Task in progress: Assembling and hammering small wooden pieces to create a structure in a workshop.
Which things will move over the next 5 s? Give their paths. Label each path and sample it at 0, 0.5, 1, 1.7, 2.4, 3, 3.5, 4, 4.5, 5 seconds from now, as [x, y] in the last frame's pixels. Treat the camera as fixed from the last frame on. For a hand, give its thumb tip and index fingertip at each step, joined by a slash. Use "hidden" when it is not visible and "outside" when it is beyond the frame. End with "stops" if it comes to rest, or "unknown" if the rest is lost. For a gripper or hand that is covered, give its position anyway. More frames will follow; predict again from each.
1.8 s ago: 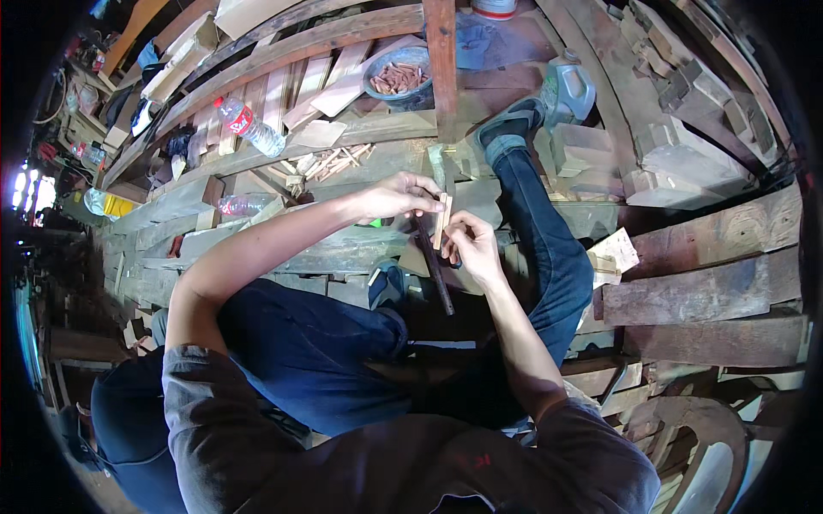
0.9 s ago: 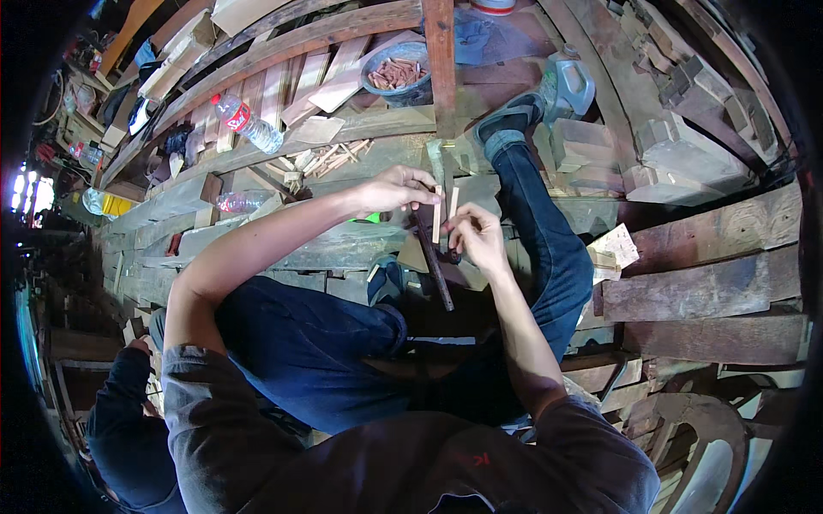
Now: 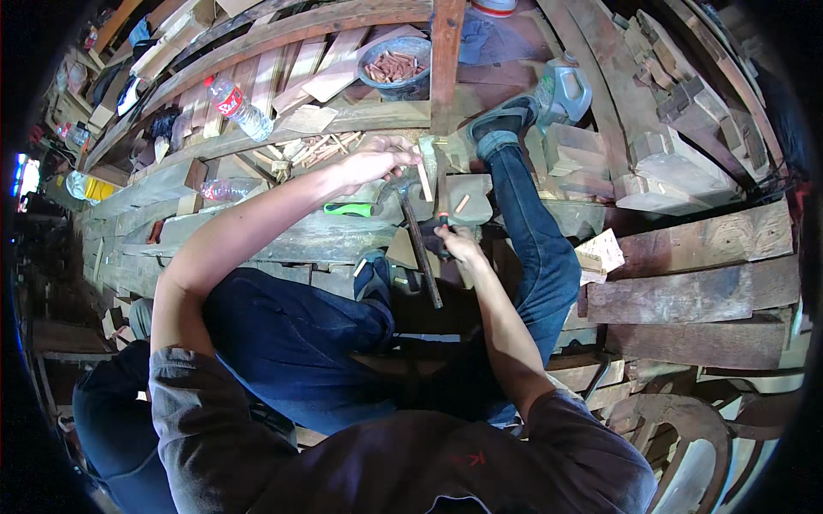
longer thin wooden peg: [423, 177] [407, 177] [404, 191] [424, 209] stops
flat file with red and black handle: [442, 206] [428, 155] [491, 133] [435, 173] [432, 192] [431, 199] [427, 202] [424, 210] [440, 217] [433, 206]
left hand: [406, 163]/[403, 164] [407, 166]/[400, 164] [396, 195]/[395, 189] [421, 217]/[419, 213] [420, 212]/[417, 206] [423, 213]/[422, 209] stops
right hand: [427, 230]/[432, 234] [463, 212]/[468, 208] [489, 200]/[483, 205] [480, 266]/[488, 259] [471, 271]/[482, 260] [467, 272]/[478, 269] [469, 274]/[476, 268] [464, 276]/[474, 274] [477, 283]/[486, 284] [460, 272]/[470, 272]

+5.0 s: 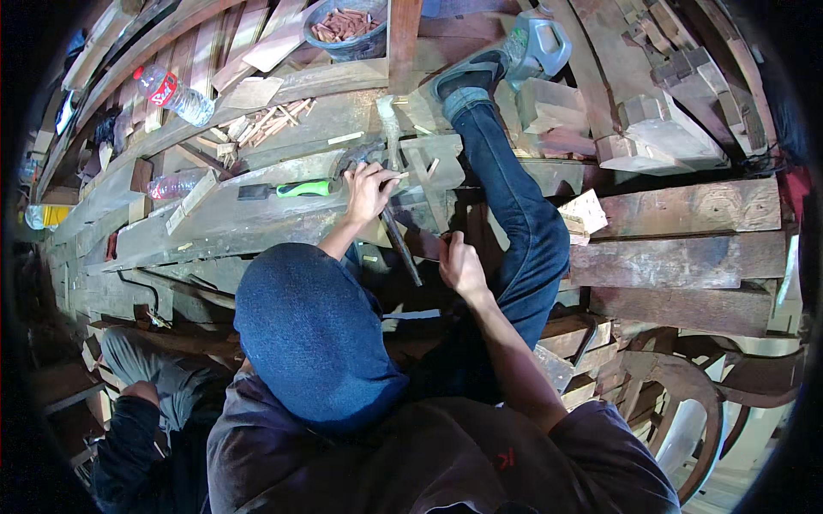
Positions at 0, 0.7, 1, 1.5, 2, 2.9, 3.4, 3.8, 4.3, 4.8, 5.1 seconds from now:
longer thin wooden peg: [391, 180] [392, 177] [391, 180] [402, 176] [401, 175] [394, 176] [398, 178] [401, 173] [401, 174] [400, 170] [407, 176]
flat file with red and black handle: [433, 202] [426, 193] [427, 202] [441, 184] [442, 190] [421, 184] [473, 186] [538, 232] [542, 235] [557, 226] [551, 223]
right hand: [441, 244]/[452, 243] [434, 232]/[448, 231] [436, 238]/[450, 237] [462, 217]/[453, 240] [439, 230]/[447, 233] [426, 225]/[441, 220] [472, 229]/[476, 235] [525, 289]/[538, 293] [529, 277]/[539, 281] [538, 271]/[543, 268] [535, 270]/[539, 273]

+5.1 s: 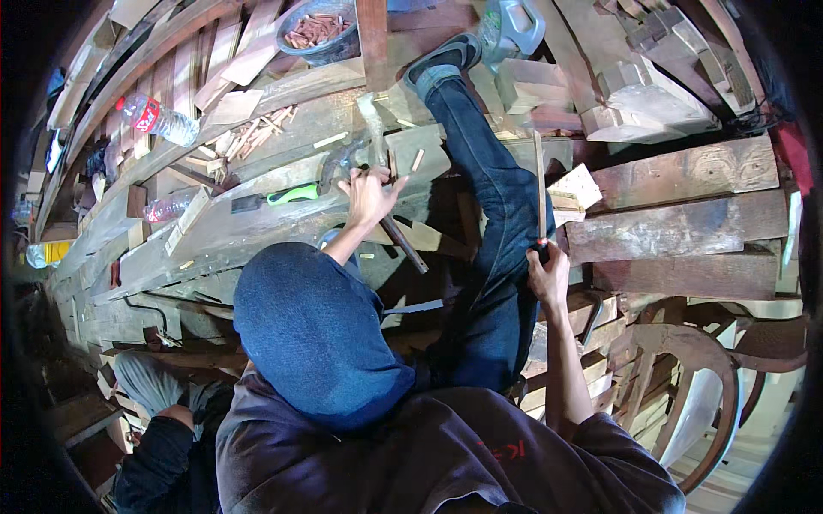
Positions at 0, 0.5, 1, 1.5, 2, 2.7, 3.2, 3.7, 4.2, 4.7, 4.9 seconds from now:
longer thin wooden peg: [392, 170] [389, 168] [389, 168] [389, 168] [389, 168] [389, 168] [389, 174] [378, 182] [350, 185] stops
flat file with red and black handle: [541, 200] [541, 203] [539, 202] [539, 201] [539, 201] [540, 201] [537, 201] [542, 201] [393, 203] [385, 208] [383, 210]
left hand: [400, 181]/[385, 178] [380, 190]/[378, 177] [375, 189]/[374, 172] [363, 170]/[356, 161] [361, 176]/[359, 164] [387, 194]/[379, 186] [401, 188]/[383, 189] [367, 201]/[360, 196] [347, 207]/[341, 199] [356, 198]/[347, 195] [354, 197]/[350, 195]
right hand: [531, 250]/[535, 252] [531, 249]/[537, 253] [529, 249]/[536, 250] [530, 247]/[536, 247] [529, 247]/[537, 251] [529, 246]/[537, 251] [528, 247]/[538, 250] [532, 245]/[537, 248] [417, 244]/[426, 244] [408, 244]/[417, 241] [408, 244]/[417, 241]

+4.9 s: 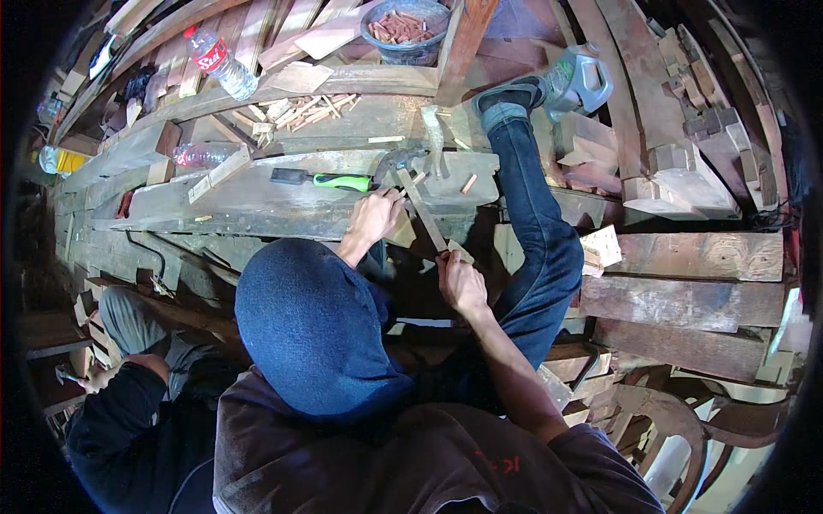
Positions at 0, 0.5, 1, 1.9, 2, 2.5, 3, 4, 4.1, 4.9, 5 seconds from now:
longer thin wooden peg: [409, 186] [414, 189] [413, 191] [405, 195] [411, 197] [427, 223] [434, 224] [432, 215] [426, 210] [411, 201] [414, 203]
flat file with red and black handle: [427, 221] [429, 219] [429, 220] [432, 209] [436, 203] [483, 196] [473, 197] [459, 195] [451, 193] [430, 212] [429, 206]
left hand: [403, 201]/[398, 198] [402, 203]/[402, 198] [409, 208]/[405, 204] [404, 201]/[399, 197] [408, 203]/[404, 199] [423, 229]/[428, 219] [424, 228]/[432, 219] [426, 211]/[434, 208] [417, 203]/[425, 202] [412, 192]/[412, 200] [415, 195]/[415, 202]
right hand: [442, 260]/[451, 260] [445, 256]/[454, 260] [443, 257]/[452, 261] [443, 251]/[451, 252] [442, 247]/[449, 251] [460, 236]/[464, 232] [459, 242]/[465, 236] [442, 241]/[453, 247] [444, 244]/[451, 250] [448, 265]/[453, 228] [447, 260]/[453, 224]

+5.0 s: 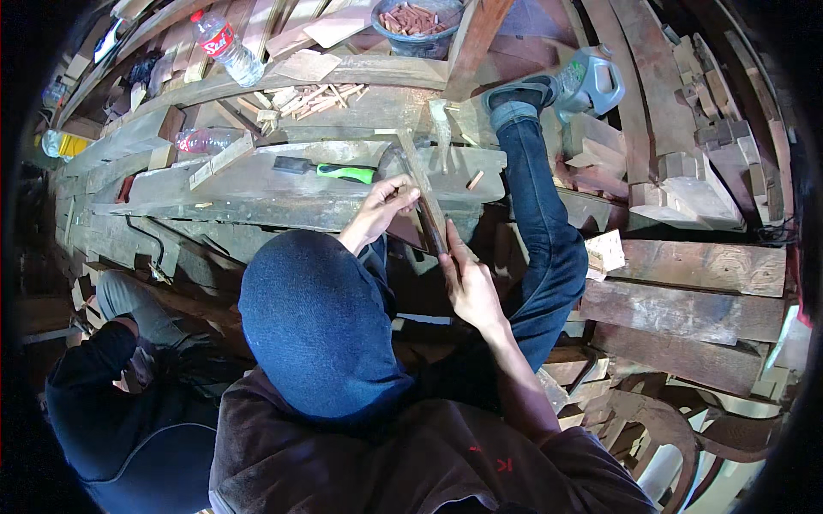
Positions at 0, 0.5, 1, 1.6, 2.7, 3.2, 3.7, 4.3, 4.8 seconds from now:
longer thin wooden peg: [414, 198] [395, 181] [404, 195] [386, 178] [404, 196] [391, 175] [393, 177] [398, 185] [405, 184]
flat file with red and black handle: [430, 202] [425, 208] [421, 204] [419, 211] [419, 205] [432, 185] [428, 175] [451, 209] [433, 200]
left hand: [415, 190]/[414, 197] [403, 178]/[405, 183] [403, 185]/[404, 188] [395, 181]/[398, 183] [402, 191]/[403, 193] [384, 174]/[389, 178] [387, 177]/[390, 182] [387, 180]/[399, 175] [392, 181]/[398, 182]
right hand: [446, 258]/[453, 221] [444, 264]/[453, 225] [436, 263]/[443, 223] [435, 268]/[444, 229] [433, 259]/[438, 222] [450, 252]/[465, 206] [446, 257]/[452, 215] [463, 261]/[451, 241] [455, 270]/[457, 234]

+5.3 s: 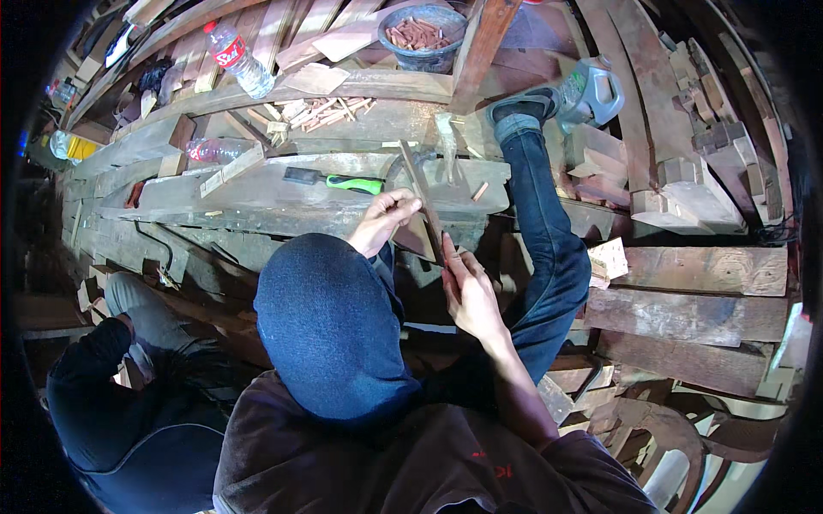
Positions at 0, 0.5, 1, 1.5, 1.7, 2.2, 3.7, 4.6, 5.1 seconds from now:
longer thin wooden peg: [420, 209] [416, 207] [412, 204] [408, 202] [403, 205] [404, 185] [426, 205] [451, 223] [423, 216]
flat file with red and black handle: [430, 213] [436, 218] [442, 224] [423, 208] [422, 216] [428, 214] [464, 181] [486, 194] [462, 244]
left hand: [417, 203]/[418, 210] [429, 189]/[431, 187] [421, 190]/[424, 188] [403, 194]/[409, 191] [404, 199]/[407, 196] [400, 186]/[402, 182] [415, 203]/[428, 196] [422, 218]/[426, 208] [415, 223]/[409, 216]
right hand: [448, 277]/[449, 235] [465, 276]/[459, 238] [461, 276]/[453, 238] [447, 278]/[442, 235] [444, 283]/[440, 240] [449, 290]/[447, 242] [439, 234]/[452, 213] [478, 228]/[473, 219] [469, 269]/[463, 272]

